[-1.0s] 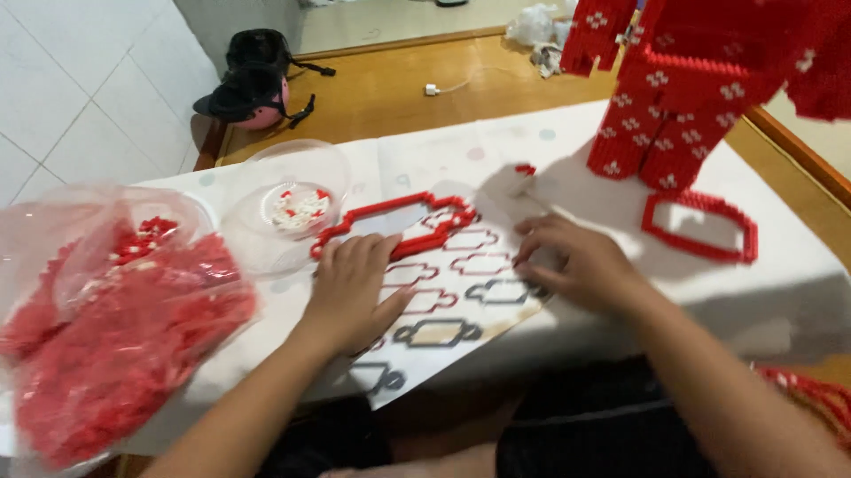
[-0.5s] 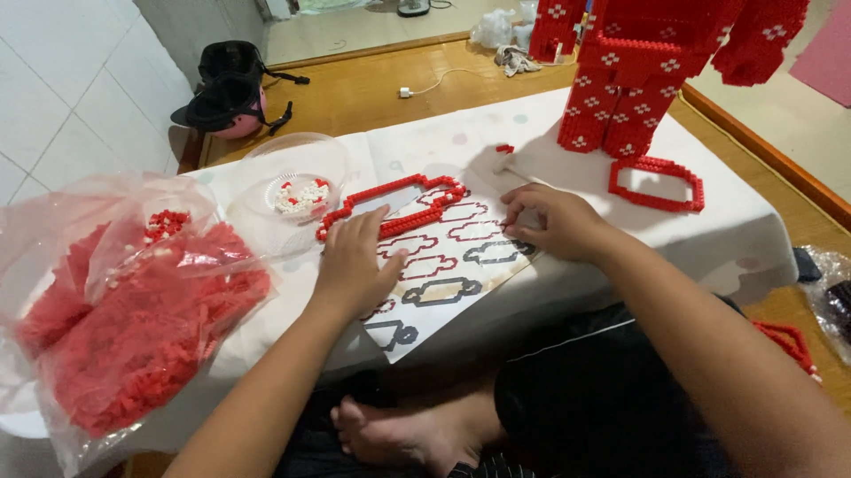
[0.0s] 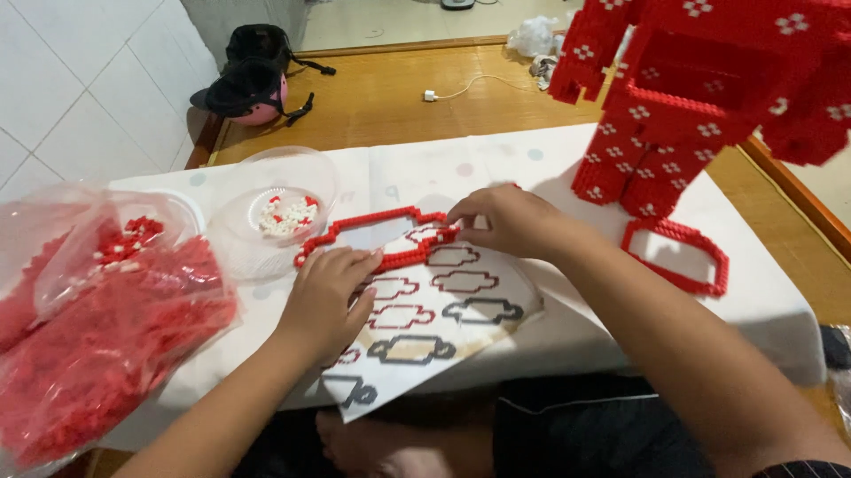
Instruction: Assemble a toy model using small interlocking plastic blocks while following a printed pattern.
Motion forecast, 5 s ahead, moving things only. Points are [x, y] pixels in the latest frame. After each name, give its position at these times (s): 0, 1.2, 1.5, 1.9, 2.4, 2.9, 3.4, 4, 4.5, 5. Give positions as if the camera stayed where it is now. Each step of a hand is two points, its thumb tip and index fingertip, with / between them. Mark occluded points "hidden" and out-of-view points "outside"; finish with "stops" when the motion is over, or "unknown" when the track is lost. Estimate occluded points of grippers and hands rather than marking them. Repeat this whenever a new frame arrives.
long red and white block frame: [378, 240] [373, 242] [378, 223] [372, 230] [373, 241] [375, 239] [375, 238] [370, 237] [368, 237] [378, 242]
left hand: [373, 292]/[383, 255] [439, 247]/[431, 250] [431, 208]/[427, 235] [439, 213]/[435, 237] [433, 231]/[438, 248] [437, 239]/[446, 253] [436, 238]/[440, 251] [428, 235]/[456, 247] [432, 238]/[443, 248] [448, 246]/[454, 248]
right hand: [463, 237]/[450, 225] [457, 239]/[454, 235] [458, 216]/[456, 211] [459, 219]/[449, 209] [456, 236]/[456, 230] [454, 238]/[461, 232] [457, 241]/[462, 231] [451, 226]/[451, 221] [510, 267]/[505, 242] [703, 302]/[704, 283]

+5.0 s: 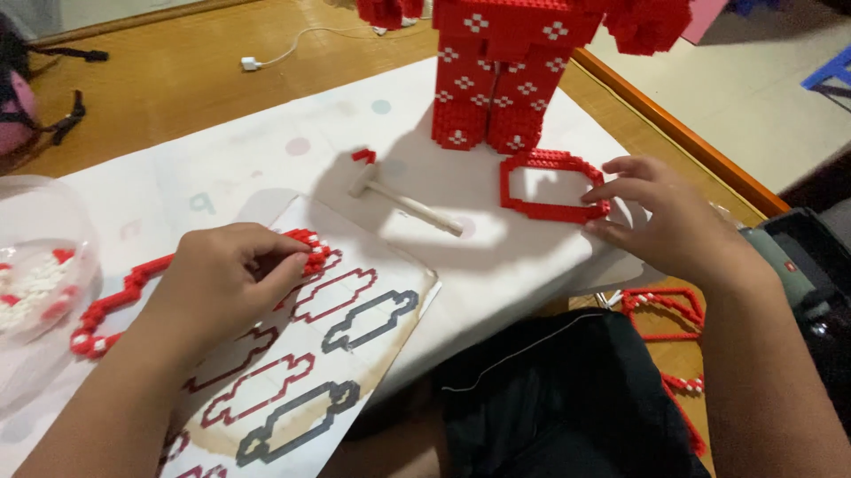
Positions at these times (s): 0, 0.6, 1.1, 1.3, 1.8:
long red and white block frame: [197, 289] [173, 280] [164, 292] [156, 297] [171, 294]
left hand: [299, 262]/[309, 260] [277, 261]/[285, 260] [262, 238]/[302, 249] [257, 250]/[301, 254] [274, 253]/[309, 254]
right hand: [591, 230]/[586, 208] [299, 242]/[294, 241] [285, 228]/[267, 226] [277, 232]/[256, 225] [291, 239]/[265, 238]

